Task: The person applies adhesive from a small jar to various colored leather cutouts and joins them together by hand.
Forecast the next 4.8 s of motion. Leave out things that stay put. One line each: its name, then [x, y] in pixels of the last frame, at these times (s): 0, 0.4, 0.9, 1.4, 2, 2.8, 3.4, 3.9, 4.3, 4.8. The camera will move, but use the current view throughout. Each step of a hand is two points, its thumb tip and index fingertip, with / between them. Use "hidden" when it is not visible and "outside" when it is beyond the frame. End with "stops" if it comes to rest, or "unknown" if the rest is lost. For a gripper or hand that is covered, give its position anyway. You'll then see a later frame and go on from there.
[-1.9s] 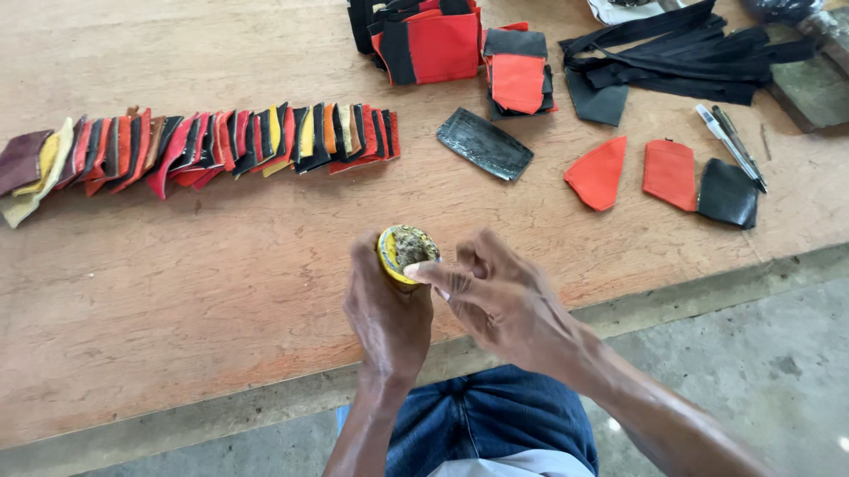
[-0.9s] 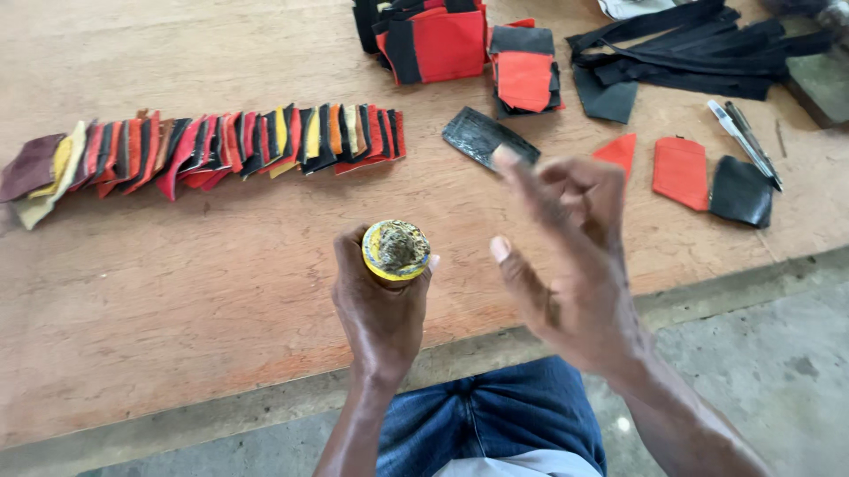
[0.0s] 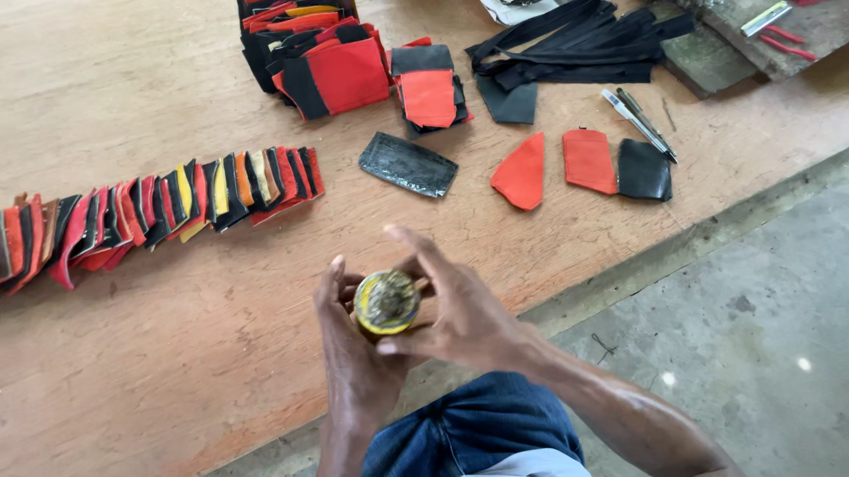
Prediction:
small glue jar with yellow rim: [386, 305] [506, 110] stops
left hand: [432, 325]/[334, 263] [396, 299]/[370, 272] [378, 289]/[375, 274] [300, 194]/[326, 185] [316, 225]/[313, 206] [348, 255]/[338, 223] [353, 267]/[354, 269] [350, 255]/[371, 273] [340, 267]/[367, 277] [384, 286]/[393, 266]
right hand: [385, 342]/[395, 217] [488, 136]/[528, 50] [492, 197]/[508, 136] [347, 213]/[326, 190] [352, 223]/[330, 190] [386, 205]/[341, 203] [382, 329]/[364, 232] [380, 350]/[352, 283] [377, 369]/[349, 283] [477, 313]/[390, 292]

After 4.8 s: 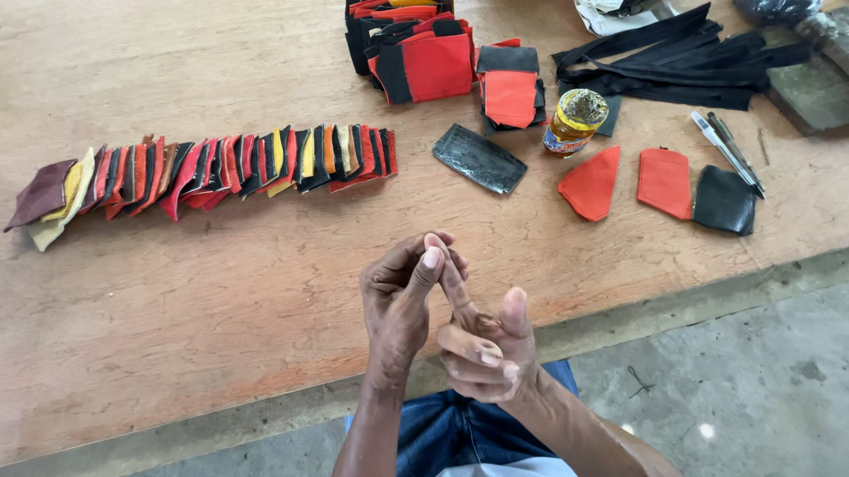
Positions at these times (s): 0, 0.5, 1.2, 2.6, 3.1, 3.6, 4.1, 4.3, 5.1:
small glue jar with yellow rim: [574, 122] [574, 122] [574, 122] [574, 122] [574, 122] [452, 227] [448, 234] [455, 237] [446, 235]
left hand: [437, 253]/[448, 239] [451, 274]/[433, 228] [390, 243]/[420, 244] [381, 253]/[386, 283] [433, 251]/[433, 247] [434, 231]/[432, 198] [437, 241]/[416, 201] [442, 237]/[443, 210] [441, 244]/[417, 199]
right hand: [518, 291]/[441, 259] [519, 262]/[421, 241] [436, 360]/[411, 262] [464, 297]/[431, 262] [567, 133]/[595, 87] [443, 261]/[462, 203] [444, 263]/[454, 214] [444, 261]/[457, 211] [518, 198]/[498, 151]

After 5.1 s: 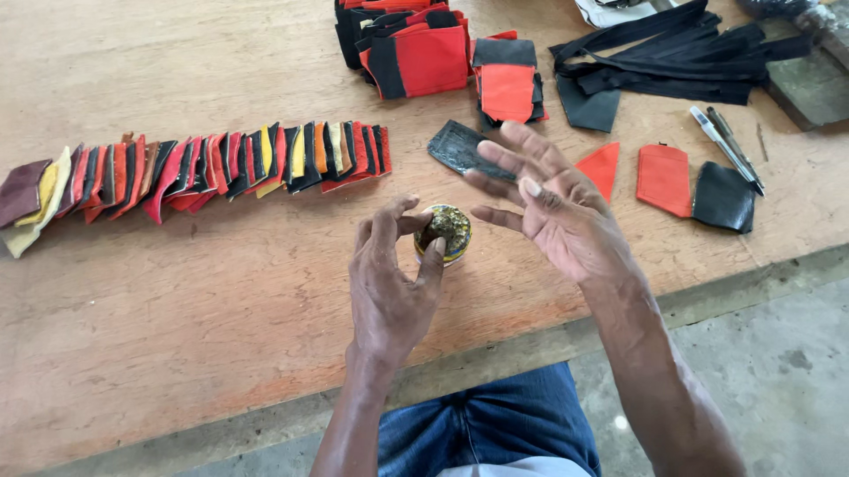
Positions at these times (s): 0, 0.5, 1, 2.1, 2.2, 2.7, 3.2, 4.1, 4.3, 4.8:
small glue jar with yellow rim: [443, 235] [439, 231] [435, 237] [450, 230] [447, 228] [467, 228] [589, 120] stops
left hand: [439, 245]/[414, 198] [441, 242]/[415, 189] [441, 245]/[412, 191] [441, 238]/[434, 190] [437, 240]/[428, 191] [394, 259]/[352, 202] [342, 257]/[344, 270] [376, 154]/[378, 115] [376, 155]/[368, 111] [377, 152]/[360, 113]
right hand: [521, 198]/[499, 148] [487, 247]/[449, 220] [466, 247]/[451, 207] [479, 251]/[463, 196] [487, 246]/[456, 195] [452, 243]/[479, 174] [558, 142]/[618, 63] [395, 125]/[389, 108] [393, 122]/[391, 108] [403, 119]/[397, 102]

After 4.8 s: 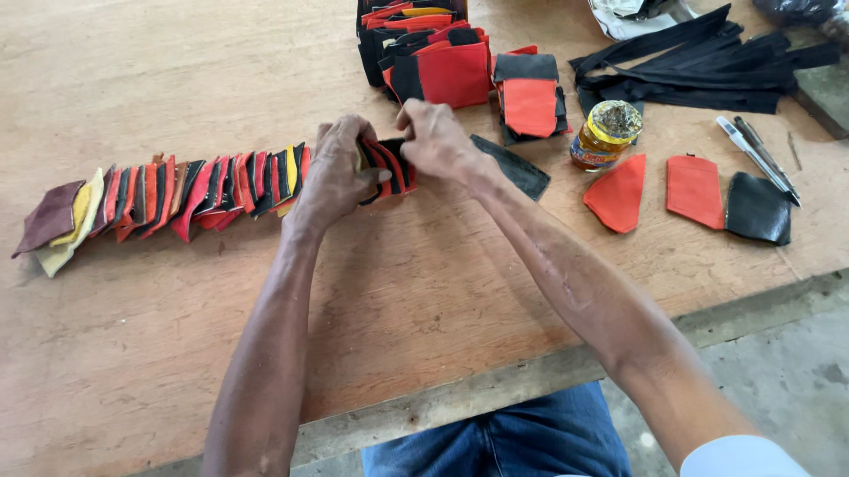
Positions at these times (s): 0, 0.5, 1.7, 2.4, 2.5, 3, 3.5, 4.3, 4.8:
red square leather piece: [407, 170] [413, 169] [445, 302] [427, 339] [430, 338] [449, 331] [424, 335] [383, 336] [400, 340]
small black leather piece: [395, 150] [406, 149] [452, 347] [436, 324] [433, 319] [478, 295] [460, 329] [510, 277] [485, 288]
left hand: [385, 176]/[368, 139] [380, 176]/[376, 152] [433, 303]/[400, 243] [398, 338]/[395, 330] [407, 336]/[401, 322] [419, 326]/[407, 318] [414, 317]/[414, 297] [366, 319]/[367, 294] [398, 311]/[398, 296]
right hand: [409, 142]/[403, 125] [417, 133]/[412, 126] [490, 281]/[470, 260] [459, 314]/[427, 286] [454, 326]/[423, 295] [460, 315]/[451, 306] [460, 320]/[444, 296] [517, 291]/[516, 277] [505, 305]/[484, 290]

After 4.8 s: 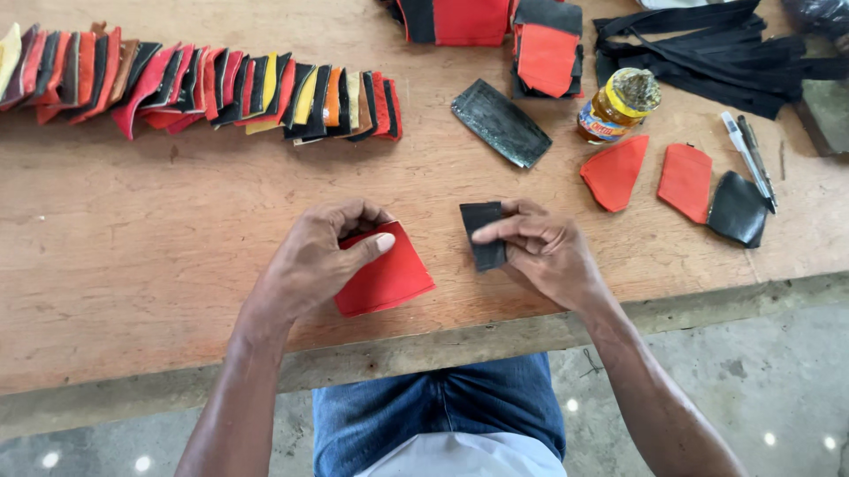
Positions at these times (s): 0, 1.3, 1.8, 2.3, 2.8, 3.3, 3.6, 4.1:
red square leather piece: [385, 272] [392, 283] [387, 288] [386, 287] [385, 288] [387, 288] [386, 289] [387, 295]
small black leather piece: [484, 235] [442, 252] [439, 256] [438, 257] [438, 259] [441, 260] [444, 264] [447, 266]
left hand: [390, 240]/[391, 225] [401, 249]/[407, 237] [401, 254]/[405, 242] [402, 254]/[408, 243] [402, 255]/[408, 245] [403, 257]/[409, 242] [402, 260]/[410, 244] [406, 249]/[405, 249]
right hand: [499, 257]/[483, 236] [435, 237]/[428, 218] [431, 241]/[426, 222] [430, 243]/[425, 222] [429, 244]/[425, 224] [430, 244]/[424, 225] [429, 245]/[425, 229] [428, 248]/[426, 236]

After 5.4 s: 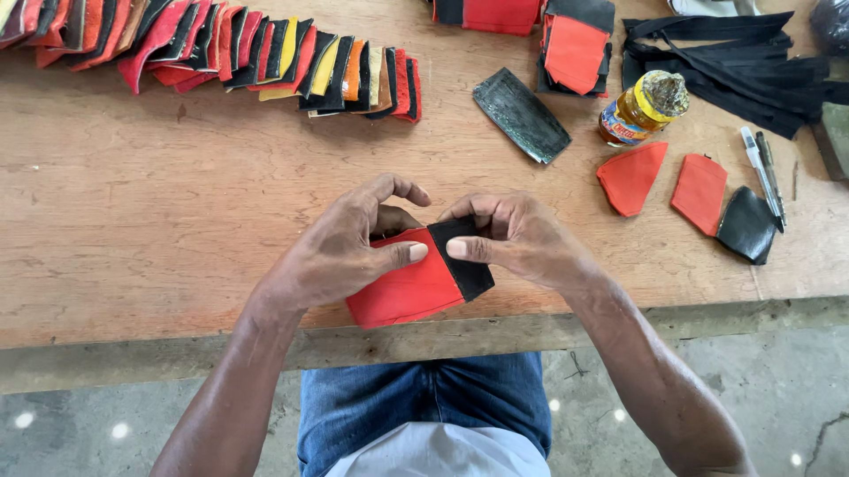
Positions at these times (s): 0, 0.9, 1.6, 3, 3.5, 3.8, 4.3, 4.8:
red square leather piece: [406, 282] [404, 282] [452, 232] [472, 250] [472, 252] stops
small black leather piece: [463, 260] [461, 262] [395, 186] [412, 217] [410, 222] [408, 221] [413, 221] [408, 215]
left hand: [423, 251]/[423, 206] [422, 247]/[423, 204] [409, 222]/[393, 180] [420, 250]/[420, 200] [422, 248]/[422, 203] [424, 248]/[419, 204] [431, 246]/[423, 209] [421, 239]/[409, 200]
right hand: [449, 244]/[439, 229] [442, 243]/[443, 237] [449, 228]/[450, 193] [449, 247]/[450, 220] [449, 245]/[456, 222] [447, 244]/[448, 216] stops

